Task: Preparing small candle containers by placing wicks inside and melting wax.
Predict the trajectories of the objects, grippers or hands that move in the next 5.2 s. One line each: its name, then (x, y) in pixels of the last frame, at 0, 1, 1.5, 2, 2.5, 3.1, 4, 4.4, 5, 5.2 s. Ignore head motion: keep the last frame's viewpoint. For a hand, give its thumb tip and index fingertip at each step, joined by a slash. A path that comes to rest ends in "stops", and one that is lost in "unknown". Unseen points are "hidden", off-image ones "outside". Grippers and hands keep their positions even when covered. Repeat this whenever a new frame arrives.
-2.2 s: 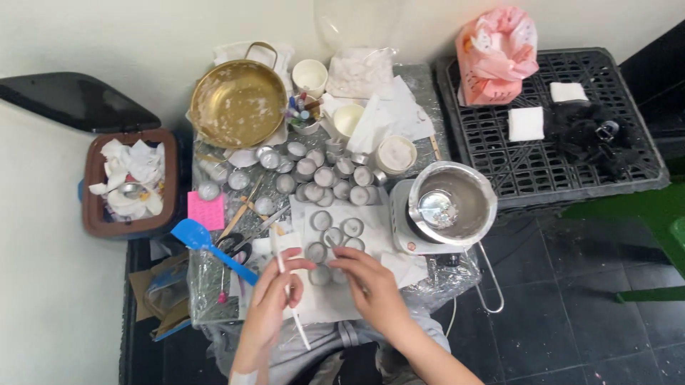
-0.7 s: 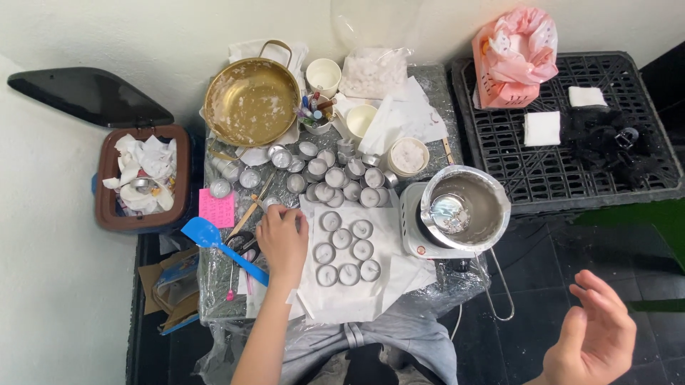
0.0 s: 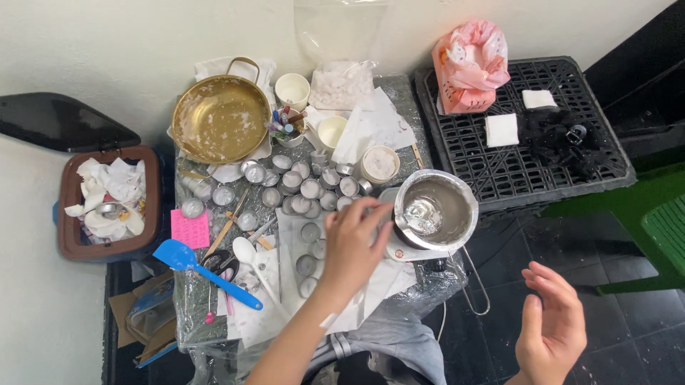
left hand: (389, 225)/(390, 207) (281, 281)/(274, 273) (261, 257)/(255, 250) (256, 244)/(255, 245) (412, 220)/(411, 214) (344, 220)/(336, 218) (305, 266)/(301, 259) (302, 271)/(298, 265) (307, 253)/(301, 237) (306, 251)/(299, 238)
right hand: (532, 294)/(541, 281) (492, 260)/(534, 230) (522, 272)/(555, 251) (520, 270)/(554, 251) (476, 261)/(494, 233) (426, 266)/(430, 244) (337, 239)/(326, 219) (334, 225)/(331, 220) stops

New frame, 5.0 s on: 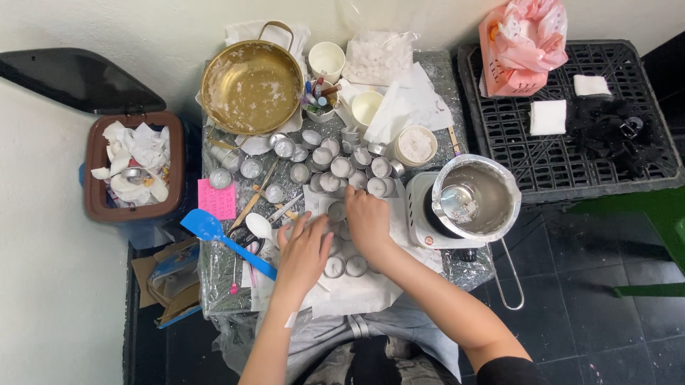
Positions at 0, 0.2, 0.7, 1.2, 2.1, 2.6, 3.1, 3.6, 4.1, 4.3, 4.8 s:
left hand: (330, 235)/(326, 219) (330, 232)/(324, 219) (328, 234)/(324, 218) (328, 235)/(324, 220) (341, 246)/(337, 230) (373, 235)/(373, 224) (371, 227)/(374, 223) (462, 201)/(475, 196) (355, 201)/(376, 191) (284, 234)/(303, 210) (292, 278)/(296, 275)
right hand: (359, 208)/(356, 197) (358, 207)/(356, 197) (362, 202)/(357, 194) (364, 201)/(355, 188) (523, 208)/(525, 189) (573, 255)/(582, 251) (583, 269)/(594, 265) (562, 274)/(568, 273) (465, 285)/(454, 272) (425, 282)/(400, 258) (376, 267)/(371, 252)

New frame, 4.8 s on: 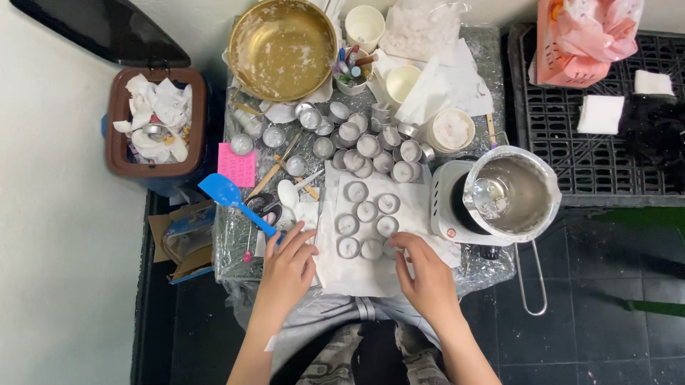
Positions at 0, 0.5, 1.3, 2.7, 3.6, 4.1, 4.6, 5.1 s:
left hand: (309, 257)/(313, 254) (319, 247)/(304, 234) (328, 247)/(313, 225) (357, 261)/(352, 255) (476, 268)/(477, 261) (491, 273)/(495, 265) (493, 253)/(500, 247) (518, 210)/(523, 204)
right hand: (398, 256)/(395, 241) (432, 255)/(412, 229) (343, 291)/(340, 277) (362, 251)/(360, 249) (487, 257)/(499, 251) (494, 253)/(494, 248) (502, 237)/(497, 234) (542, 208)/(534, 192)

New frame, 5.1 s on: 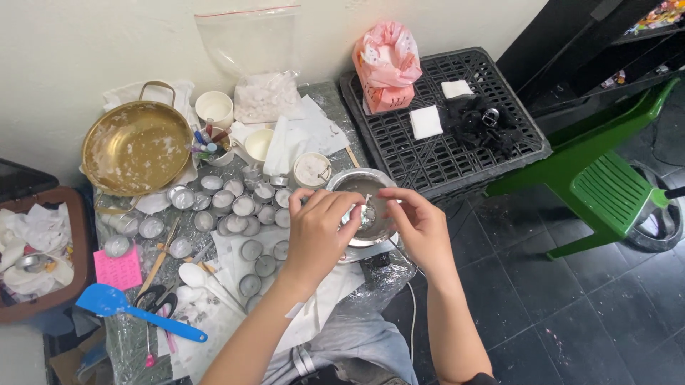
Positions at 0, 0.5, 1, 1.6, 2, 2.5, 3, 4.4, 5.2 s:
left hand: (360, 210)/(359, 205) (361, 214)/(361, 208) (368, 215)/(364, 211) (363, 218)/(366, 210) (365, 219)/(361, 212) (367, 214)/(363, 214) (357, 216)/(356, 212) (360, 218)/(360, 208) (207, 259)/(206, 252)
right hand: (390, 202)/(382, 192) (377, 207)/(372, 200) (372, 206)/(371, 204) (375, 210)/(373, 202) (368, 210)/(372, 206) (370, 206)/(374, 200) (369, 209)/(375, 202) (373, 207)/(372, 203) (406, 220)/(382, 180)

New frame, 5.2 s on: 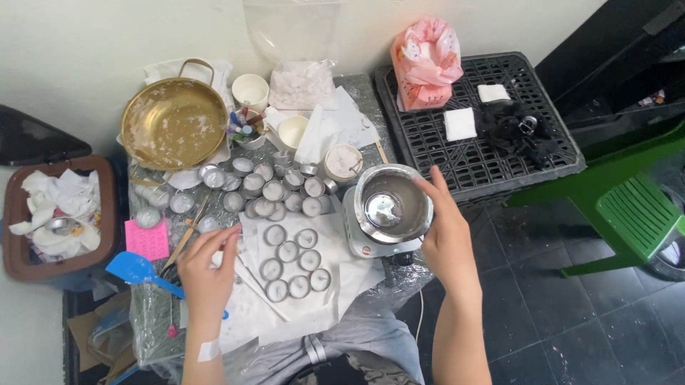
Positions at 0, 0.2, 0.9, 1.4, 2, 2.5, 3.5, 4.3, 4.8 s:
left hand: (238, 237)/(238, 230) (195, 261)/(187, 249) (191, 263)/(169, 250) (170, 312)/(149, 293) (193, 306)/(178, 288) (235, 303)/(226, 291) (236, 306)/(228, 297) (239, 306)/(220, 282) (240, 309)/(214, 285)
right hand: (440, 222)/(421, 178) (469, 243)/(488, 210) (500, 261)/(513, 250) (260, 308)/(248, 296) (262, 301)/(243, 284) (253, 287)/(249, 276) (292, 276)/(283, 260) (351, 274)/(345, 267) (349, 279)/(343, 273)

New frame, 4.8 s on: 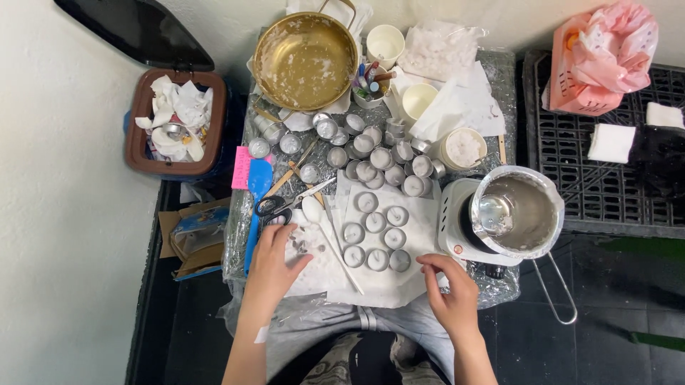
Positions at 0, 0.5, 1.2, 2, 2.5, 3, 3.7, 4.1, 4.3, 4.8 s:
steel melting pot with wire handle: (517, 212) (517, 212) (517, 212) (517, 212) (517, 212) (506, 207) (512, 224) (514, 219) (505, 229) (509, 234)
left hand: (311, 257)/(293, 226) (314, 256)/(294, 235) (312, 255)/(298, 237) (432, 319)/(443, 270) (315, 249)/(320, 222) (325, 248)/(326, 229) (319, 244)/(311, 223) (311, 244)/(298, 221) (311, 244)/(299, 220) (295, 238)/(283, 216)
right hand: (427, 267)/(423, 258) (424, 264)/(421, 257) (420, 269)/(419, 258) (467, 271)/(416, 248) (564, 300)/(590, 274) (505, 291)/(532, 266) (510, 306)/(536, 286) (513, 298)/(540, 280) (506, 310)/(530, 294) (506, 314)/(531, 298)

